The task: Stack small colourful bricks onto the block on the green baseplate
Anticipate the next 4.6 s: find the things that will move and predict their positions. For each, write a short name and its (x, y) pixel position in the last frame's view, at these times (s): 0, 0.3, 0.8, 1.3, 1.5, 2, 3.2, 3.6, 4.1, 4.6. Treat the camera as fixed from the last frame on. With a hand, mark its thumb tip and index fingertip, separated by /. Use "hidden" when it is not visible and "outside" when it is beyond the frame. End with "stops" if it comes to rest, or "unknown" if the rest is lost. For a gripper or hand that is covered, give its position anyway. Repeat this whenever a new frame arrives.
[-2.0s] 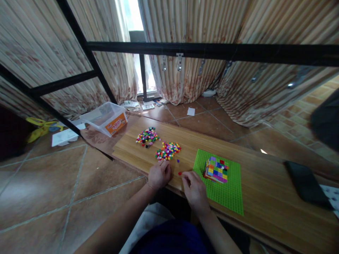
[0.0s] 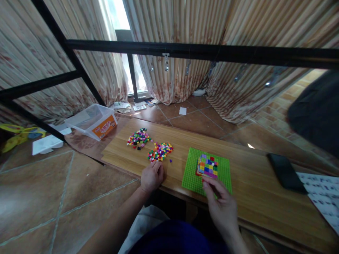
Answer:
small red brick: (203, 179) (222, 171) (216, 164) (215, 164) (216, 164) hidden (216, 164) stops
right hand: (205, 185)/(201, 179) (223, 171)/(222, 169) (216, 165)/(215, 165) (217, 165)/(215, 165) (218, 164)/(216, 165) (214, 167)/(215, 168) (217, 166)/(216, 165) (221, 164)/(221, 162) (217, 163)/(217, 161) unknown

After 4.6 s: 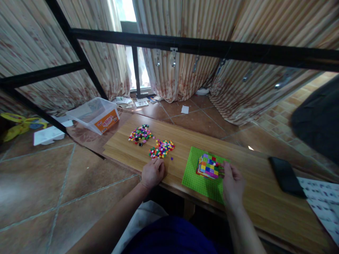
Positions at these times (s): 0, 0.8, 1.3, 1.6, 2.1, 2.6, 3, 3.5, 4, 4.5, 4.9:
small dark purple brick: (172, 159) (168, 159) (185, 168) (198, 176) (221, 167) (218, 165) (220, 168) (220, 168) (219, 166) (217, 165) hidden

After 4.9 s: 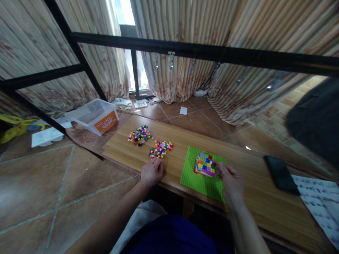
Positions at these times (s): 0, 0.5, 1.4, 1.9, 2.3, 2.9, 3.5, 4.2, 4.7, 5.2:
small lavender brick: hidden hidden hidden hidden hidden (159, 146) (183, 171) (217, 167) stops
right hand: (220, 163)/(218, 164) (212, 164)/(210, 163) (165, 151)/(164, 148) (173, 159)/(172, 154) (169, 158)/(168, 156) (158, 146)/(158, 146) (185, 172)/(185, 170) (218, 168)/(220, 168) stops

